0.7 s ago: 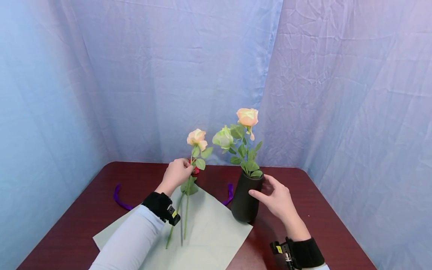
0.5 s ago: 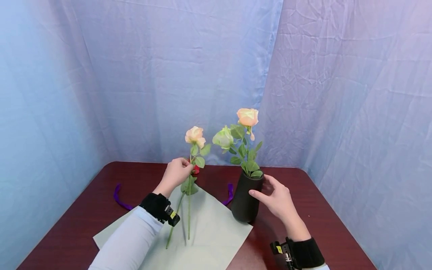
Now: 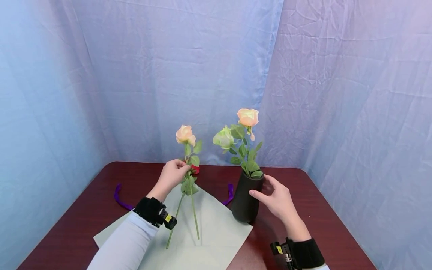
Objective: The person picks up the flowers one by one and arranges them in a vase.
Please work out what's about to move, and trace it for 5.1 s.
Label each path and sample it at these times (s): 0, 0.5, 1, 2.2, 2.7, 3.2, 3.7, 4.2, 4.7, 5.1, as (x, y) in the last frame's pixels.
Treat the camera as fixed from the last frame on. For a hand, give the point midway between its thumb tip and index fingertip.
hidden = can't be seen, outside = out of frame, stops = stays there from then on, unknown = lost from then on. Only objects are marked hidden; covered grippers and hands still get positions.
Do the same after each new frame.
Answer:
peach rose with leafy stem: (189, 159) (183, 160) (176, 161) (163, 156) (161, 152) (161, 149) (159, 145) (161, 140) (163, 137) (166, 135)
left hand: (190, 168) (185, 168) (181, 169) (172, 162) (171, 158) (171, 155) (169, 150) (171, 146) (173, 143) (176, 140)

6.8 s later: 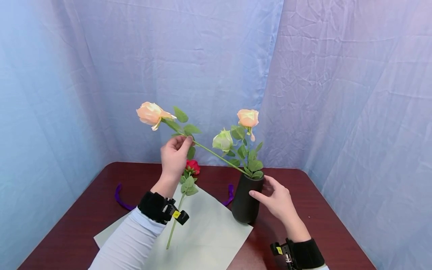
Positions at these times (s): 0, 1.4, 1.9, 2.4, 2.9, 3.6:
peach rose with leafy stem: (184, 133) (189, 134) (189, 130) (200, 129) (212, 134) (224, 140)
left hand: (193, 140) (194, 139) (192, 136) (206, 136) (218, 143) (230, 149)

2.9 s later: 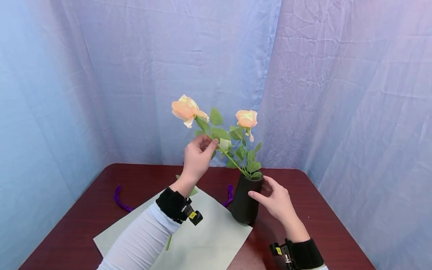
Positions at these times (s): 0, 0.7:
peach rose with leafy stem: (211, 134) (223, 140)
left hand: (217, 144) (229, 149)

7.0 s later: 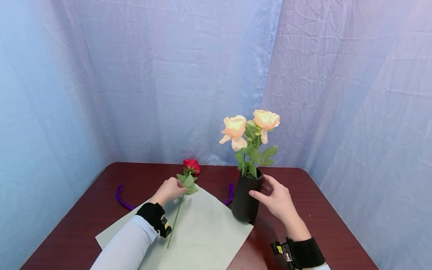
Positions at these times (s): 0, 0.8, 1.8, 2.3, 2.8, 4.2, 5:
red rose with leafy stem: (188, 186) (187, 187) (191, 184) (191, 190) (190, 190) (194, 189) (198, 177)
left hand: (186, 192) (182, 198) (185, 196) (184, 200) (186, 186) (189, 191) (196, 181)

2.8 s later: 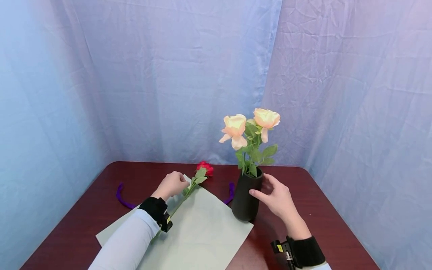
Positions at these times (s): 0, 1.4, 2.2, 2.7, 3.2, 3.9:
red rose with leafy stem: (190, 189) (194, 188) (198, 176) (197, 168) (193, 165) (188, 164)
left hand: (186, 185) (189, 190) (196, 180) (197, 172) (194, 169) (188, 165)

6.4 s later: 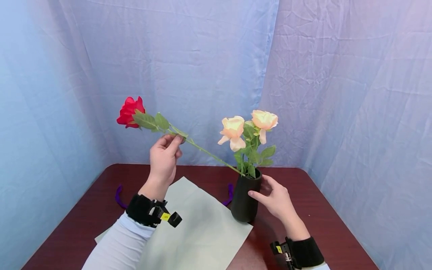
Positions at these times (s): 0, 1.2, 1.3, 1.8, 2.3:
red rose with leafy stem: (186, 138) (204, 138) (206, 138) (215, 142) (226, 147)
left hand: (182, 138) (203, 140) (204, 140) (217, 145) (227, 150)

